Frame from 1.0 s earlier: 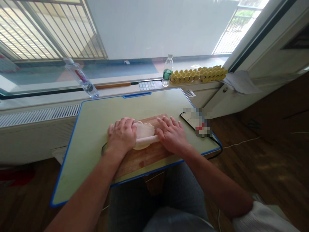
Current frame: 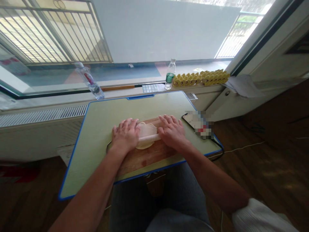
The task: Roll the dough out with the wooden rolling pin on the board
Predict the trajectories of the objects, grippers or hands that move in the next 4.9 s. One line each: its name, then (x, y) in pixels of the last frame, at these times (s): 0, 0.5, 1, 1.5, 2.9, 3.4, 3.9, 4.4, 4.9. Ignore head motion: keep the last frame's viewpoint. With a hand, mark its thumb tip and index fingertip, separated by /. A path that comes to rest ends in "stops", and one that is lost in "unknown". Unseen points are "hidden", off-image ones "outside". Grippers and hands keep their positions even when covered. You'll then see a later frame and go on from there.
wooden rolling pin: (148, 139) (149, 141) (150, 142) (152, 146) (151, 142) (150, 138) (149, 134) (150, 139) (151, 138)
left hand: (139, 126)/(137, 120) (140, 130)/(139, 123) (141, 133)/(140, 124) (143, 139)/(143, 128) (144, 131)/(142, 123) (144, 126)/(142, 119) (143, 120)/(141, 115) (144, 127)/(143, 120) (145, 127)/(142, 120)
right hand: (161, 127)/(160, 117) (163, 130)/(162, 119) (163, 131)/(162, 120) (165, 135)/(162, 125) (161, 131)/(160, 121) (160, 127)/(160, 117) (158, 123)/(159, 113) (159, 128)/(159, 118) (159, 128)/(159, 118)

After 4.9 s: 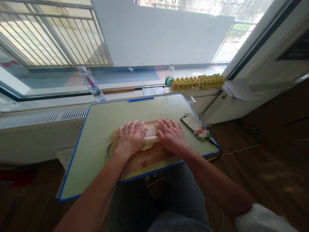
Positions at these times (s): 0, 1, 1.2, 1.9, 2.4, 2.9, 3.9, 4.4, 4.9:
wooden rolling pin: (151, 140) (151, 143) (150, 136) (150, 136) (151, 139) (149, 132) (149, 132) (151, 135) (149, 129)
left hand: (145, 129)/(142, 122) (146, 134)/(143, 125) (145, 124)/(142, 118) (146, 125)/(143, 119) (147, 129)/(144, 122) (144, 119)/(142, 116) (146, 122)/(143, 117) (148, 129)/(145, 122) (147, 119)/(143, 114)
right hand: (159, 130)/(159, 120) (159, 135)/(160, 125) (157, 126)/(159, 117) (156, 126)/(159, 117) (157, 129)/(159, 120) (155, 122)/(158, 115) (154, 123)/(158, 116) (156, 130)/(158, 122) (154, 121)/(158, 114)

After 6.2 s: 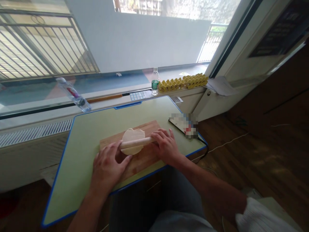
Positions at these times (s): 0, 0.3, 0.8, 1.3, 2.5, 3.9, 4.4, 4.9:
wooden rolling pin: (136, 142) (138, 143) (135, 141) (136, 142) (139, 152) (138, 148) (140, 150) (140, 150)
left hand: (128, 153)/(121, 140) (127, 156)/(120, 142) (118, 145)/(110, 139) (126, 134)/(121, 128) (128, 148)/(126, 137) (128, 135)/(124, 129) (130, 140)/(126, 132) (132, 142)/(128, 132)
right hand: (152, 143)/(150, 137) (154, 143)/(152, 138) (149, 140)/(147, 135) (142, 129)/(145, 129) (149, 139)/(150, 128) (145, 131)/(148, 121) (147, 135)/(149, 123) (147, 136)/(150, 125)

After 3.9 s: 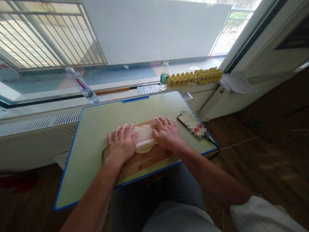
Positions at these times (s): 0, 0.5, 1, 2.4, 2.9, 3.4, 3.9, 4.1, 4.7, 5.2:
wooden rolling pin: (144, 144) (146, 145) (146, 146) (145, 143) (145, 144) (144, 141) (143, 137) (144, 139) (142, 132) (142, 133)
left hand: (135, 130)/(131, 124) (137, 136)/(133, 126) (139, 137)/(134, 127) (138, 133)/(134, 124) (138, 133)/(134, 125) (136, 129)/(133, 124) (133, 124)/(130, 124) (135, 131)/(131, 127) (134, 121)/(131, 118) (135, 122)/(132, 118)
right hand: (153, 127)/(155, 116) (154, 131)/(157, 119) (154, 133)/(158, 121) (153, 129)/(155, 117) (152, 130)/(153, 119) (150, 127)/(151, 117) (147, 122)/(152, 114) (148, 125)/(153, 117) (144, 119)/(148, 111) (144, 119)/(148, 111)

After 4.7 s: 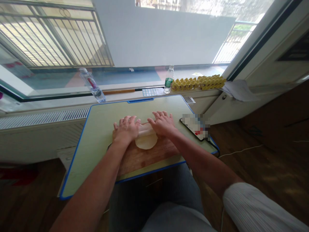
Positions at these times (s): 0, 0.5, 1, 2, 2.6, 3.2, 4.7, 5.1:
wooden rolling pin: (145, 132) (146, 133) (146, 133) (145, 131) (144, 128) (147, 135) (152, 134) (153, 130)
left hand: (139, 120)/(136, 118) (140, 122)/(137, 118) (140, 125)/(138, 120) (139, 120)/(137, 117) (139, 116)/(137, 114) (143, 126)/(140, 120) (151, 148)/(151, 146) (151, 146)/(150, 144)
right hand: (149, 119)/(153, 112) (148, 120)/(152, 113) (150, 122)/(153, 115) (147, 119)/(151, 113) (146, 114)/(152, 109) (149, 125)/(153, 116) (164, 138)/(163, 132) (164, 136)/(164, 133)

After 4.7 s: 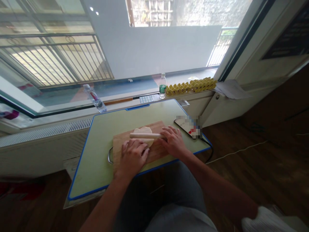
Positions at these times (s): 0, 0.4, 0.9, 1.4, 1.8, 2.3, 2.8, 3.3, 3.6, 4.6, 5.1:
wooden rolling pin: (148, 136) (149, 132) (148, 134) (143, 141) (143, 143) (143, 137) (142, 135) (143, 137) (142, 134) stops
flat pale dough: (144, 137) (143, 137) (146, 144) (146, 147) stops
left hand: (147, 148)/(148, 147) (148, 146)/(147, 145) (149, 154)/(150, 154) (132, 136)/(130, 131) (133, 140)/(132, 133) (134, 131)/(133, 126) (134, 126)/(133, 123) (135, 131)/(135, 126) (135, 126)/(134, 121) stops
right hand: (160, 139)/(159, 134) (159, 137)/(160, 135) (158, 139)/(158, 136) (150, 139)/(150, 135) (152, 133)/(153, 126) (150, 128)/(153, 119) (148, 123)/(150, 116) (149, 128)/(152, 120) (147, 122)/(150, 115) (148, 125)/(150, 118) (149, 124)/(150, 117)

